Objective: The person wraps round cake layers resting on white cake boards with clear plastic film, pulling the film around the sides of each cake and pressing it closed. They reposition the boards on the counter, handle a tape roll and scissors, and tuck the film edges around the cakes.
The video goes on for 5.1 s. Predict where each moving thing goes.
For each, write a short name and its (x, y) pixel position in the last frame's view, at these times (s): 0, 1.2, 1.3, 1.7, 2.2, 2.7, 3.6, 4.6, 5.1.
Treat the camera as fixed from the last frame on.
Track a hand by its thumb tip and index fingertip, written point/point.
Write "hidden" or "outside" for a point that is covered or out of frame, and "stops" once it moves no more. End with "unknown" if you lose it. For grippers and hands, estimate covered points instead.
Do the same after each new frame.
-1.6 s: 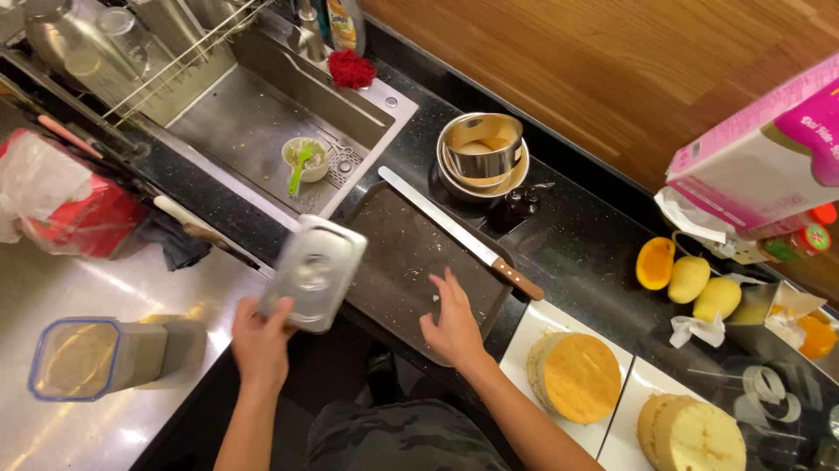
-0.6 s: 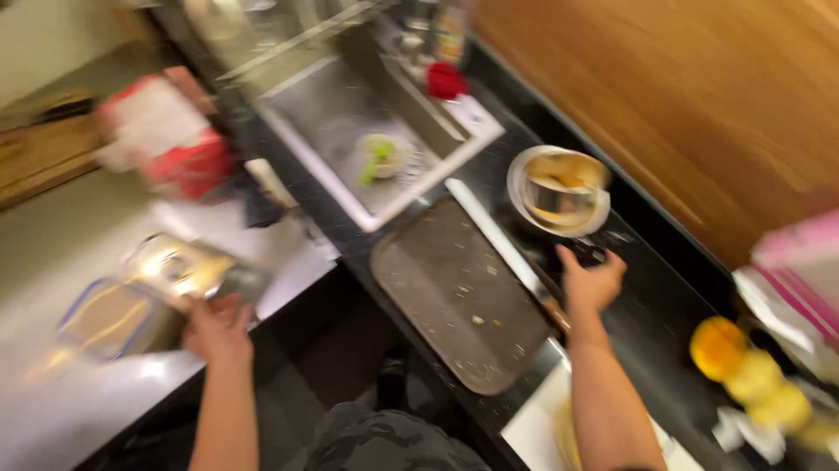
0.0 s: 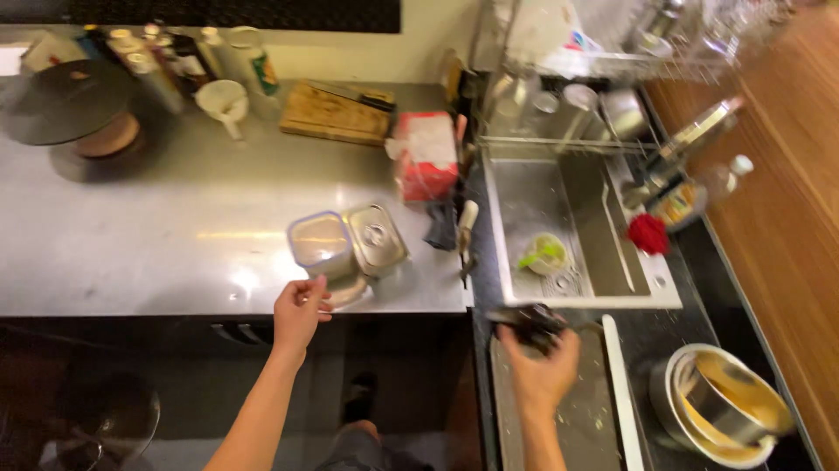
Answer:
long cake knife with wooden handle: (623, 399) (623, 399) (623, 399) (614, 361) (602, 357) (594, 360) (617, 376) (622, 400) (622, 400)
dark brown tray: (557, 406) (557, 406) (557, 406) (557, 406) (537, 348) (544, 354) (555, 362) (562, 379) (562, 379)
right hand: (506, 327)/(551, 318) (357, 70)/(372, 68) (407, 107)/(414, 103) (640, 431)/(659, 430) (629, 455)/(649, 444) (629, 460)/(646, 453) (632, 470)/(651, 469) (623, 470)/(657, 458) (608, 454)/(631, 442)

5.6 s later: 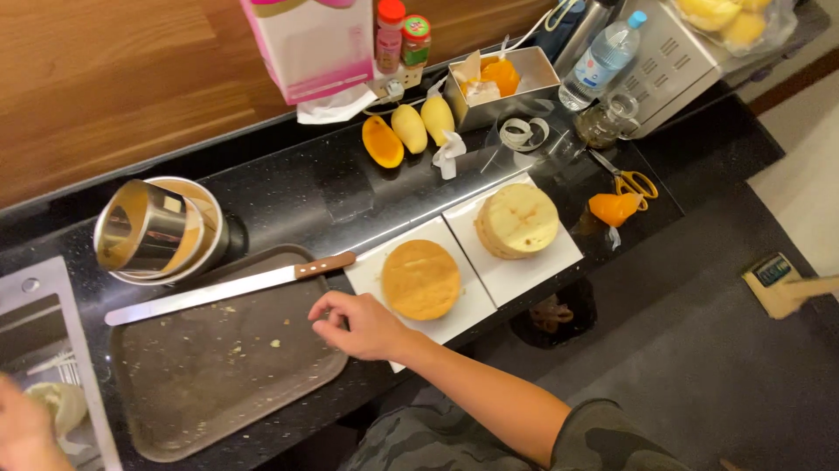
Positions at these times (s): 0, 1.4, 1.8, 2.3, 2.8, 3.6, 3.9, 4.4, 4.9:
golden-topped cake on white board: (421, 280) (415, 282) (415, 305) (413, 321) (428, 335) (429, 314) (427, 307) (429, 305) (427, 314)
right hand: (319, 329)/(315, 320) (471, 308)/(474, 288) (471, 335)/(478, 312) (472, 362)/(466, 358) (448, 402)/(438, 402) (406, 383)/(389, 374) (447, 396)/(443, 390) (462, 353)/(457, 361) (444, 372)/(437, 380)

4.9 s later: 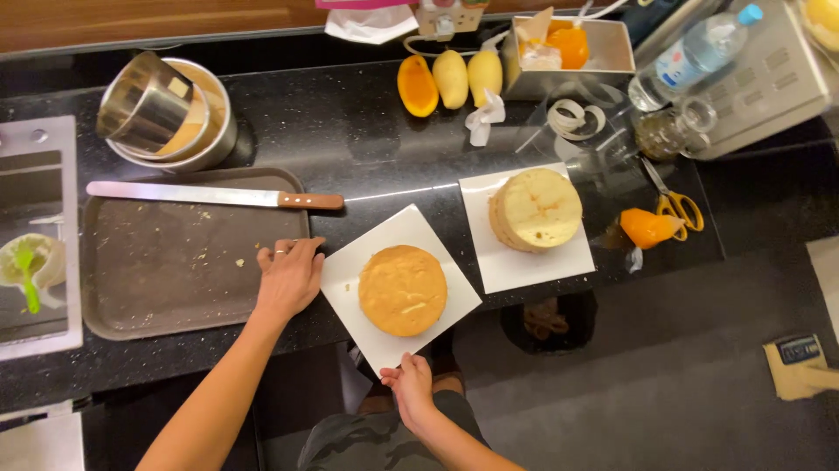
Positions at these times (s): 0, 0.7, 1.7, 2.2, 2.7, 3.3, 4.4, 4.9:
golden-topped cake on white board: (402, 290) (392, 276) (400, 278) stops
clear plastic film strip: hidden hidden hidden (615, 163) (600, 172) (634, 173) (616, 149) (621, 144)
left hand: (321, 260)/(320, 243) (326, 285)/(315, 278) (319, 283)/(322, 275) (596, 160)/(577, 161) (560, 160)/(542, 167) (617, 174)/(593, 175) (597, 197)/(582, 191) (589, 165)/(577, 188)
right hand: (407, 352)/(398, 357) (383, 337)/(375, 344) (332, 261)/(333, 258) (638, 149)/(635, 161) (602, 183)/(593, 197) (641, 174)/(640, 194) (596, 177)/(594, 172) (604, 176)/(593, 171)

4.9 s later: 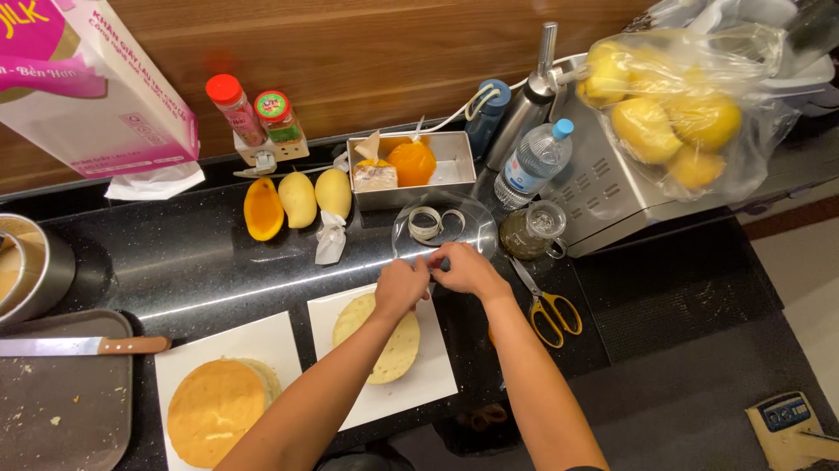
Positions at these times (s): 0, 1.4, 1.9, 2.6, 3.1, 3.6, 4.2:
clear plastic film strip: (443, 241) (477, 191) (424, 141) (385, 138) (373, 148) (373, 161) (363, 185)
left hand: (421, 261)/(419, 283) (416, 139)/(404, 130) (340, 95)/(311, 93) (265, 108)/(242, 116) (245, 123)/(219, 132) (239, 128)/(210, 140) (225, 123)/(199, 138)
right hand: (438, 272)/(429, 265) (481, 230)/(485, 213) (462, 263)/(472, 244) (454, 248)/(466, 239) (459, 251)/(462, 230) (461, 254)/(459, 241) (463, 254)/(453, 243)

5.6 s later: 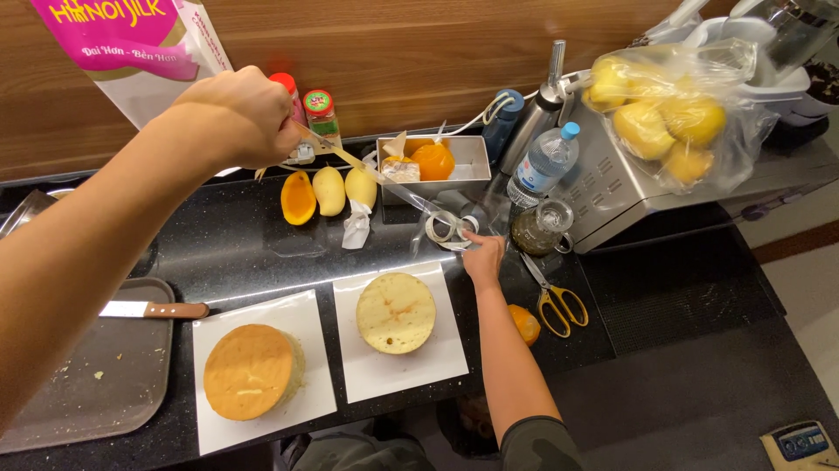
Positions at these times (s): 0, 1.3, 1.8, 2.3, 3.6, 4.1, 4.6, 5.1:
clear plastic film strip: (387, 183) (321, 135) (202, 170) (113, 197) (249, 310) (238, 318) (229, 319) (230, 317)
left hand: (288, 129)/(267, 135) (152, 44)/(130, 66) unknown
right hand: (471, 251)/(465, 229) (480, 255)/(497, 247) (273, 251)/(338, 203) (286, 248)/(292, 243) (310, 395)/(323, 387) (282, 424)/(284, 405) (252, 414)/(251, 409) (250, 406)/(249, 400)

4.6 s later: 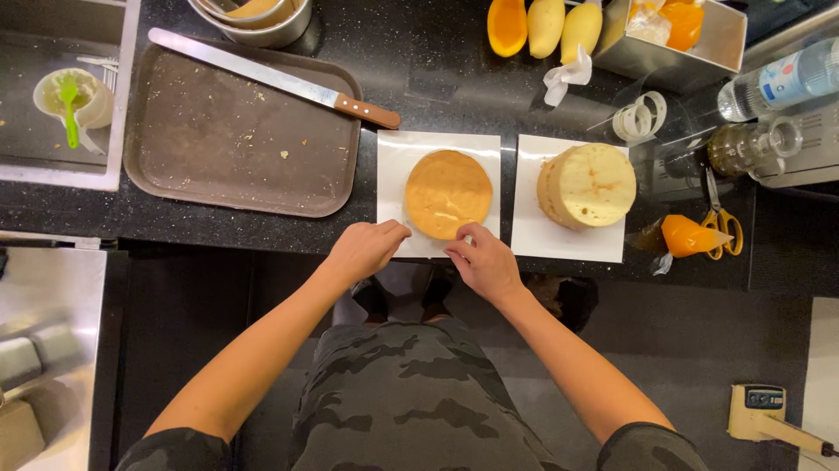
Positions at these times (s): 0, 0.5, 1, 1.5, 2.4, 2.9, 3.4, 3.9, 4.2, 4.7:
clear plastic film strip: (448, 150) (446, 149) (447, 148) (448, 150) (452, 152) (454, 152) (457, 152) (443, 241) stops
left hand: (399, 240)/(404, 233) (407, 236)/(410, 228) (407, 234)/(408, 226) (411, 240)/(415, 235) (423, 248)/(431, 239) (428, 242)/(429, 234) stops
right hand: (449, 254)/(451, 249) (447, 246)/(450, 240) (443, 247)/(446, 241) (440, 244)/(446, 240) (445, 246)/(447, 240) (445, 242)/(445, 238) (449, 246)/(446, 237) (444, 257)/(456, 259) (435, 245)/(445, 245) (436, 242)/(447, 245)

